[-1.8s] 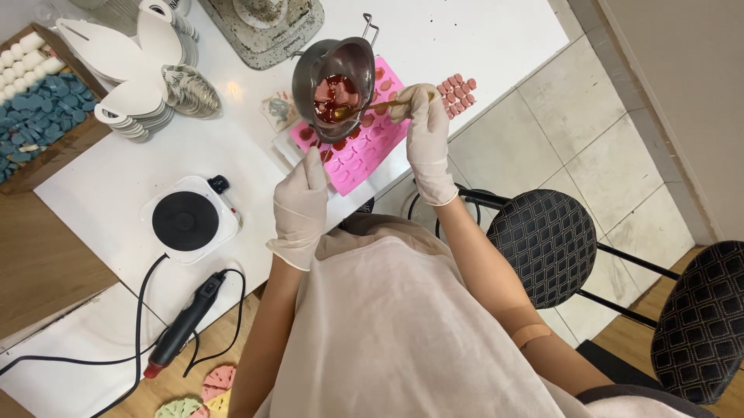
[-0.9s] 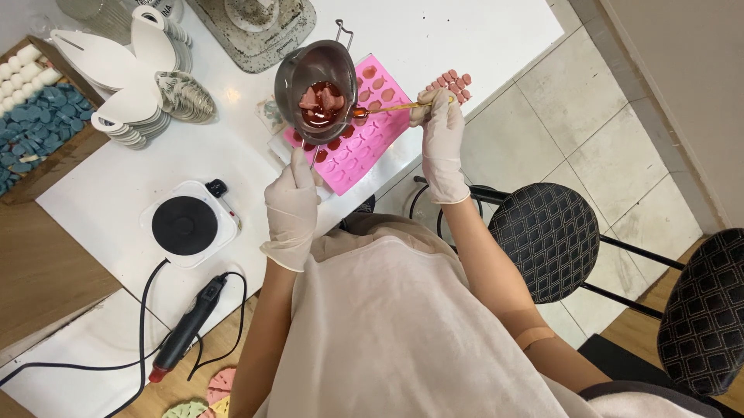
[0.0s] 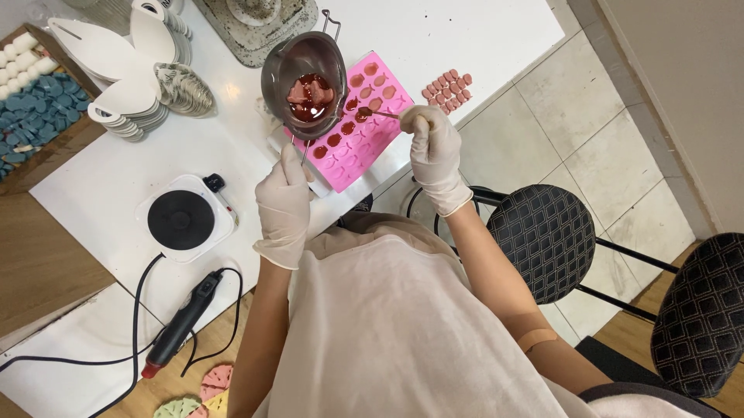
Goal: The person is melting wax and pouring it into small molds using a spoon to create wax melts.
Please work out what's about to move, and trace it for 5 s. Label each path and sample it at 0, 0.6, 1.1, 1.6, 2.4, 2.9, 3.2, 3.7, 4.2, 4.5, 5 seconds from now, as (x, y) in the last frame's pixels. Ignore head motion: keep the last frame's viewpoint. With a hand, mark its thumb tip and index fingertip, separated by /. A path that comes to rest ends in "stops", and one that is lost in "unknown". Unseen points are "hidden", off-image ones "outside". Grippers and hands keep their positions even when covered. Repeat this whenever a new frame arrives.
steel melting pot: (303, 84) (328, 82) (342, 86) (331, 83) (313, 75) (319, 77) (338, 80) (342, 81) (326, 78) (313, 75) (313, 76)
small gold spoon: (386, 115) (374, 104) (378, 102) (403, 102) (399, 110) (399, 94) (379, 95) (378, 98) (393, 92) (403, 91) (401, 92)
left hand: (291, 150)/(309, 166) (308, 151)/(322, 170) (319, 158)/(325, 161) (312, 147)/(327, 171) (296, 143)/(315, 171) (302, 143)/(319, 164) (315, 152)/(323, 160) (318, 151)/(327, 160) (307, 144)/(323, 166) (298, 142)/(316, 164) (297, 141)/(315, 163)
right hand: (418, 115)/(414, 116) (423, 88)/(403, 96) (426, 89)/(403, 95) (452, 90)/(429, 99) (432, 112)/(425, 115) (457, 84)/(433, 90) (427, 81)/(405, 87) (426, 82)/(404, 90) (443, 78)/(419, 87) (454, 77)/(429, 87) (438, 86)/(423, 92)

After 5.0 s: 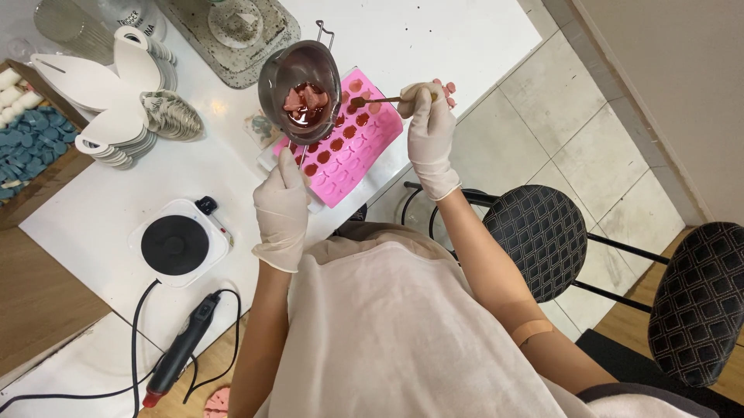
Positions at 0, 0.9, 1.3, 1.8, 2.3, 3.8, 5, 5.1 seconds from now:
steel melting pot: (300, 91) (317, 89) (330, 88) (330, 88) (315, 88) (348, 89) (309, 91) (309, 91)
small gold spoon: (387, 100) (368, 102) (373, 100) (385, 98) (401, 98) (386, 102) (404, 104) (398, 106)
left hand: (288, 155)/(308, 175) (301, 154)/(317, 177) (315, 166)/(317, 164) (313, 153)/(324, 174) (300, 149)/(313, 171) (326, 164)/(326, 159) (295, 151)/(316, 175) (295, 152)/(316, 176)
right hand: (423, 91)/(410, 99) (416, 81)/(397, 90) (415, 83)/(395, 91) (432, 81)/(411, 91) (445, 83)/(427, 90) (433, 87)/(411, 97) (442, 99)/(430, 104) (432, 107)/(425, 109)

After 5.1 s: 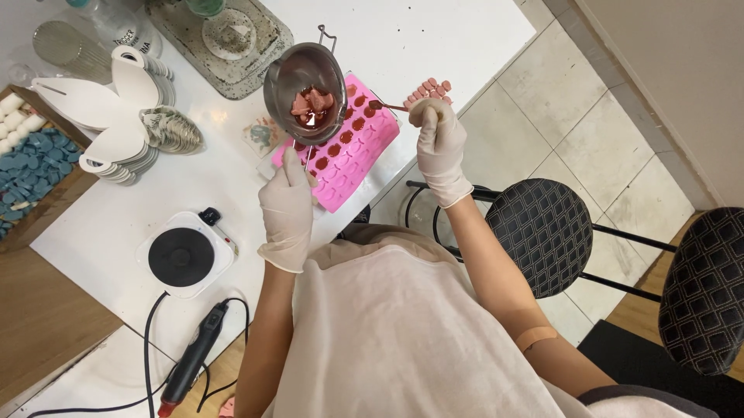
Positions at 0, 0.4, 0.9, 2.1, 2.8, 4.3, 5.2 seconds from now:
steel melting pot: (306, 93) (298, 102) (233, 177) (178, 234) stops
small gold spoon: (395, 107) (410, 98) (274, 177) (206, 226) stops
small white scraper: hidden hidden hidden hidden hidden (382, 7) (368, 79)
left hand: (292, 154)/(314, 177) (285, 160)/(313, 188) (239, 236)/(283, 252) (133, 346)/(139, 340) (317, 180)/(293, 189) (345, 134)/(302, 143) (349, 143)/(311, 140)
right hand: (427, 107)/(421, 109) (449, 89)/(433, 96) (293, 175)/(284, 176) (389, 121)/(388, 96) outside (392, 6)/outside (378, 78)/(366, 73)

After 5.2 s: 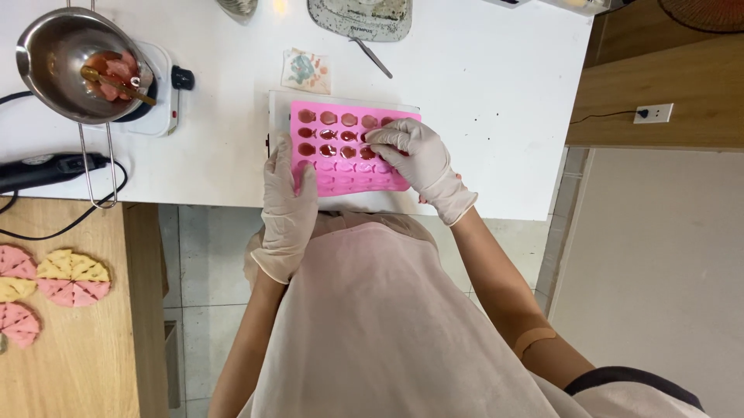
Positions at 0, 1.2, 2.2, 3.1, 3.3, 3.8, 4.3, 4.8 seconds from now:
small white scraper: (369, 144) (370, 146) (379, 160) (380, 158) (379, 154) (382, 157) (422, 155) (407, 154)
right hand: (375, 151)/(371, 139) (380, 158)/(376, 146) (385, 171)/(386, 162) (383, 169)/(387, 158) (383, 164)/(388, 153) (391, 158)/(393, 155) (432, 154)/(428, 158) (418, 152)/(418, 154)

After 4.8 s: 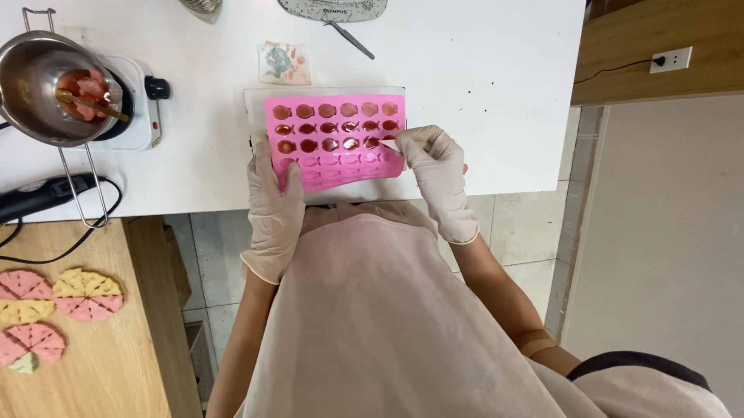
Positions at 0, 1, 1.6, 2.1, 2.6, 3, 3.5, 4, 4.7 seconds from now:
steel melting pot: (52, 88) (52, 88) (52, 88) (52, 88) (65, 78) (82, 73) (82, 87) stops
small white scraper: (389, 144) (347, 130) (312, 130) (192, 81) (219, 67) (243, 55) (277, 38) (342, 139) (343, 137)
left hand: (294, 169)/(258, 131) (297, 168)/(259, 135) (295, 166)/(253, 134) (165, 171)/(92, 155) (110, 164)/(26, 140) (116, 160)/(70, 136) (103, 166)/(38, 141) (235, 165)/(206, 131) (273, 179)/(251, 148)
right hand: (401, 141)/(401, 143) (359, 126)/(359, 122) (323, 132)/(324, 121) (195, 71)/(198, 66) (128, 60)/(134, 56) (148, 65)/(152, 59) (280, 47)/(285, 28) (349, 149)/(348, 136) (352, 147)/(350, 134)

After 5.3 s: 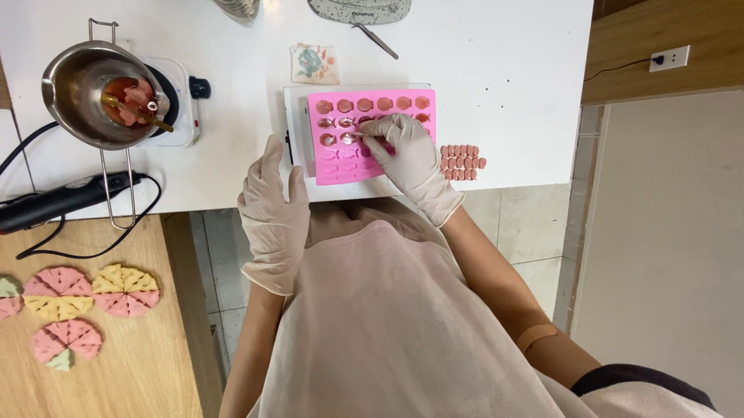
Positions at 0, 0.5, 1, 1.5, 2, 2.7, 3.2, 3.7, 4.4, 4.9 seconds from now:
steel melting pot: (101, 95) (101, 95) (101, 95) (101, 95) (101, 95) (101, 95) (101, 95) (99, 87) (95, 78) (104, 80)
small gold spoon: (138, 114) (138, 114) (138, 114) (138, 114) (138, 114) (138, 114) (138, 114) (103, 96) (65, 43) (57, 75)
small white scraper: (357, 134) (353, 134) (394, 134) (461, 122) (442, 112) (471, 74) hidden hidden hidden hidden
left hand: (297, 173)/(273, 141) (298, 173)/(274, 141) (305, 173)/(283, 142) (338, 165)/(325, 133) (347, 152)/(326, 125) (313, 157)/(284, 137) (96, 156)/(48, 140) (82, 153)/(141, 165) (86, 144)/(139, 171) (104, 148)/(155, 168)
right hand: (365, 140)/(365, 131) (361, 141)/(361, 131) (402, 142)/(409, 134) (465, 124)/(466, 122) (452, 112)/(450, 111) (475, 75)/(476, 71) (418, 29)/(421, 5) (131, 116)/(141, 95) (84, 49)/(76, 39) (88, 101)/(83, 88)

